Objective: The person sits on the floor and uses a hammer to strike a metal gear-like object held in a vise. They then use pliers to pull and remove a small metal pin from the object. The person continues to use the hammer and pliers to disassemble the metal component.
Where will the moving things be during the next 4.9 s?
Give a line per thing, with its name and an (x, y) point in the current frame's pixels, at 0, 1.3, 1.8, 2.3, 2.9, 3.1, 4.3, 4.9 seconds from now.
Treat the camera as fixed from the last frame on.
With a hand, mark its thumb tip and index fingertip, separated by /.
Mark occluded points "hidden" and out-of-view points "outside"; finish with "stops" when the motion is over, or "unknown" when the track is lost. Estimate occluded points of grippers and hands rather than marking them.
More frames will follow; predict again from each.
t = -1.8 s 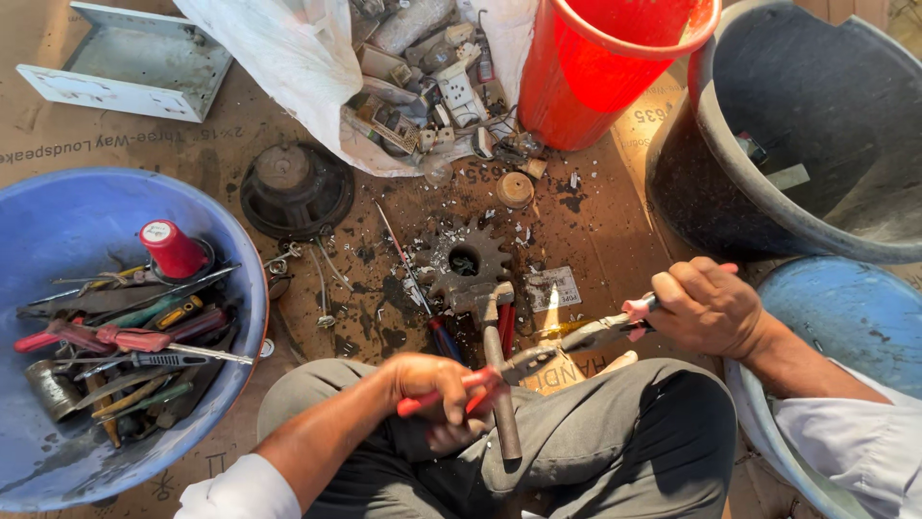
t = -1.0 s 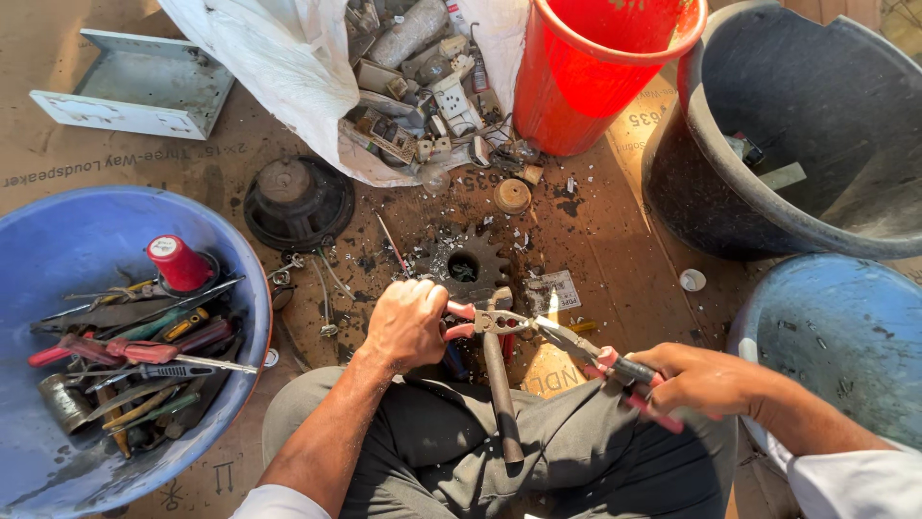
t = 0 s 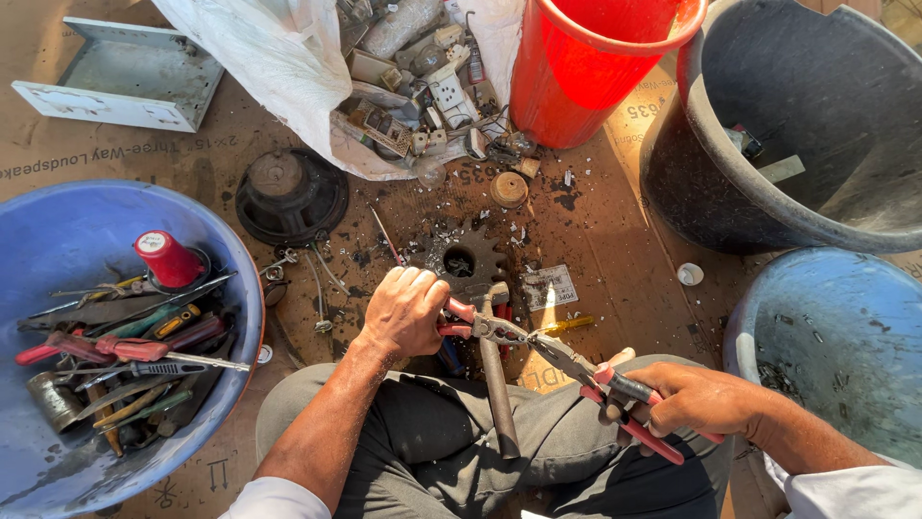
red-handled pliers: (480, 326) (491, 379) (502, 389) (521, 406) (482, 380) (418, 354) (448, 339) (452, 333)
pliers with red and black taped handles: (602, 381) (622, 322) (644, 342) (579, 332) (592, 331) (561, 342) (530, 383) (553, 331)
small metal pin piece: (532, 337) (555, 354) (543, 336) (527, 313) (536, 298) (519, 286) (486, 316) (489, 293)
left hand: (440, 320)/(436, 299) (454, 413)/(461, 414) unknown
right hand: (663, 430)/(613, 419) (647, 310)/(646, 300) (638, 324)/(657, 318) (572, 335)/(584, 327) (583, 341)/(594, 334) (572, 376)/(560, 358) (546, 441)/(532, 436) (574, 361)/(567, 346)

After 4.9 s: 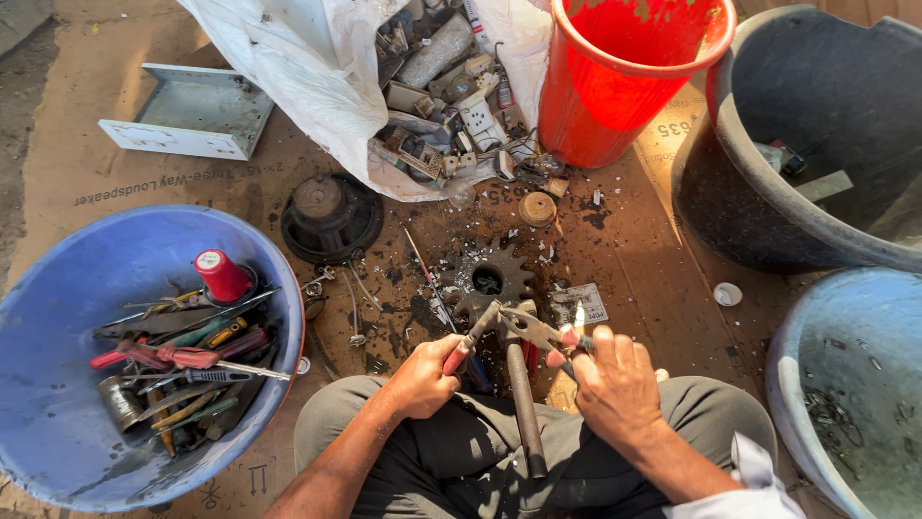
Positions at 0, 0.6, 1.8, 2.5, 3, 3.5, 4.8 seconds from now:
red-handled pliers: (464, 346) (463, 339) (497, 376) (476, 355) (469, 348) (475, 357) (484, 367)
pliers with red and black taped handles: (563, 345) (556, 373) (545, 396) (552, 373) (557, 338) (565, 420) (569, 423)
small metal pin piece: (500, 307) (495, 304) (518, 326) (499, 302) (491, 290) (505, 314) (519, 335)
left hand: (451, 377)/(462, 354) (451, 373)/(460, 353) (490, 422)/(513, 402) (483, 396)/(490, 376) (478, 393)/(487, 372) (474, 397)/(483, 375) (472, 409)/(496, 376)
right hand: (585, 375)/(577, 360) (581, 414)/(555, 399) (525, 332)/(529, 329) (539, 355)/(552, 353) (552, 342)/(550, 338) (605, 493)/(547, 414) (606, 488)/(551, 421)

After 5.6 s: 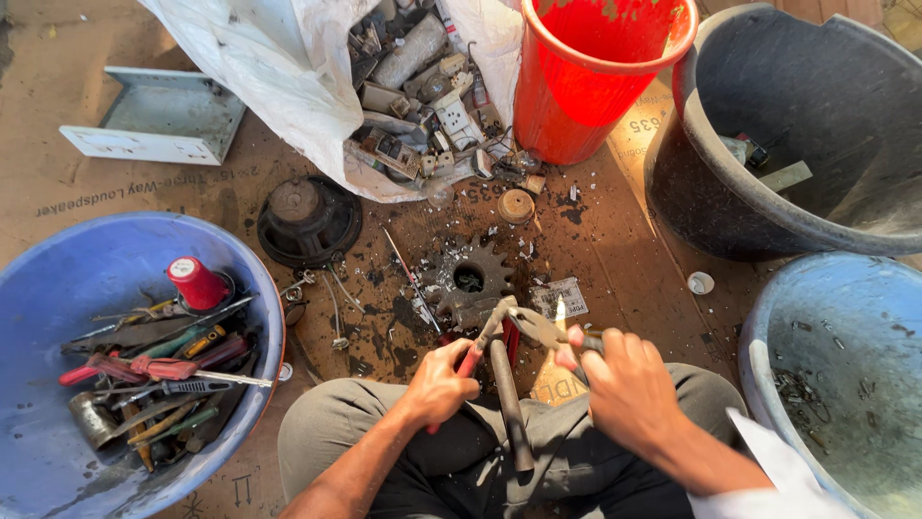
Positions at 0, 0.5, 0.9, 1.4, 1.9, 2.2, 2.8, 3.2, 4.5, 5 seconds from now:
red-handled pliers: (475, 350) (449, 341) (440, 329) (703, 319) (819, 374) (824, 390) (395, 288) (367, 351) stops
pliers with red and black taped handles: (566, 343) (565, 311) (555, 355) (562, 298) (538, 301) (547, 304) (560, 292) (549, 346) (515, 383) (513, 360)
small metal pin piece: (510, 308) (460, 291) (446, 270) (763, 306) hidden hidden hidden hidden hidden hidden
left hand: (471, 389)/(477, 361) (459, 372)/(462, 359) (457, 361)/(454, 340) (659, 347)/(665, 319) (801, 390)/(771, 378) (780, 402)/(771, 393) (394, 295)/(378, 303) (451, 321)/(445, 288) (429, 292)/(437, 277) (381, 276)/(396, 281)
right hand: (596, 376)/(595, 370) (591, 334)/(588, 315) (576, 402)/(553, 361) (563, 340)/(545, 313) (559, 347)/(541, 319) (558, 348)/(540, 317) (549, 342)/(540, 319) (568, 401)/(530, 348) (548, 432)/(508, 402) (541, 399)/(514, 362)

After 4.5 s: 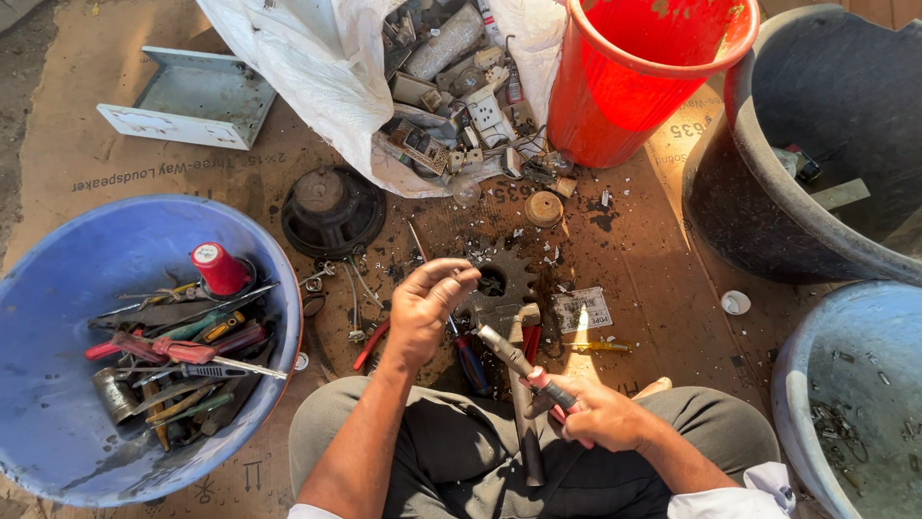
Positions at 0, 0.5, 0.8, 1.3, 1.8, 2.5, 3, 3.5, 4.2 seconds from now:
pliers with red and black taped handles: (536, 379) (530, 357) (590, 336) (593, 328) (604, 286) (574, 285) (552, 283) stops
left hand: (454, 281)/(462, 267) (406, 261)/(420, 268) (496, 280)/(510, 281) (853, 346)/(831, 343) (392, 262)/(391, 265) (424, 258)/(424, 259) (429, 257)/(430, 259) (434, 247)/(437, 250) (395, 268)/(397, 272)
right hand: (567, 431)/(527, 397) (561, 397)/(535, 357) (581, 364)/(569, 347) (571, 359)/(582, 360) (589, 310)/(598, 312) (490, 163)/(506, 145) (525, 237)/(513, 213) (483, 215)/(493, 210) (519, 349)/(522, 340)

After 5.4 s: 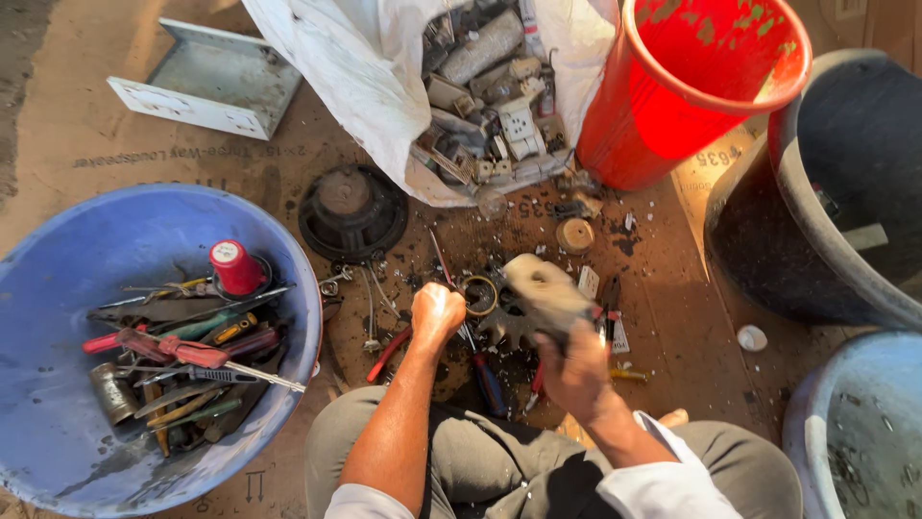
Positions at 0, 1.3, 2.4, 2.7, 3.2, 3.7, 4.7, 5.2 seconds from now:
hammer: (555, 314) (523, 304) (568, 326) (549, 293) (564, 286) (511, 317) (603, 363) (608, 344)
right hand: (538, 332)/(561, 318) (523, 322)/(543, 320) (545, 336)/(554, 320) (540, 320)/(554, 304) (553, 311)/(572, 291) (510, 336)/(531, 322) (565, 349)/(564, 323) (570, 346)/(565, 331)

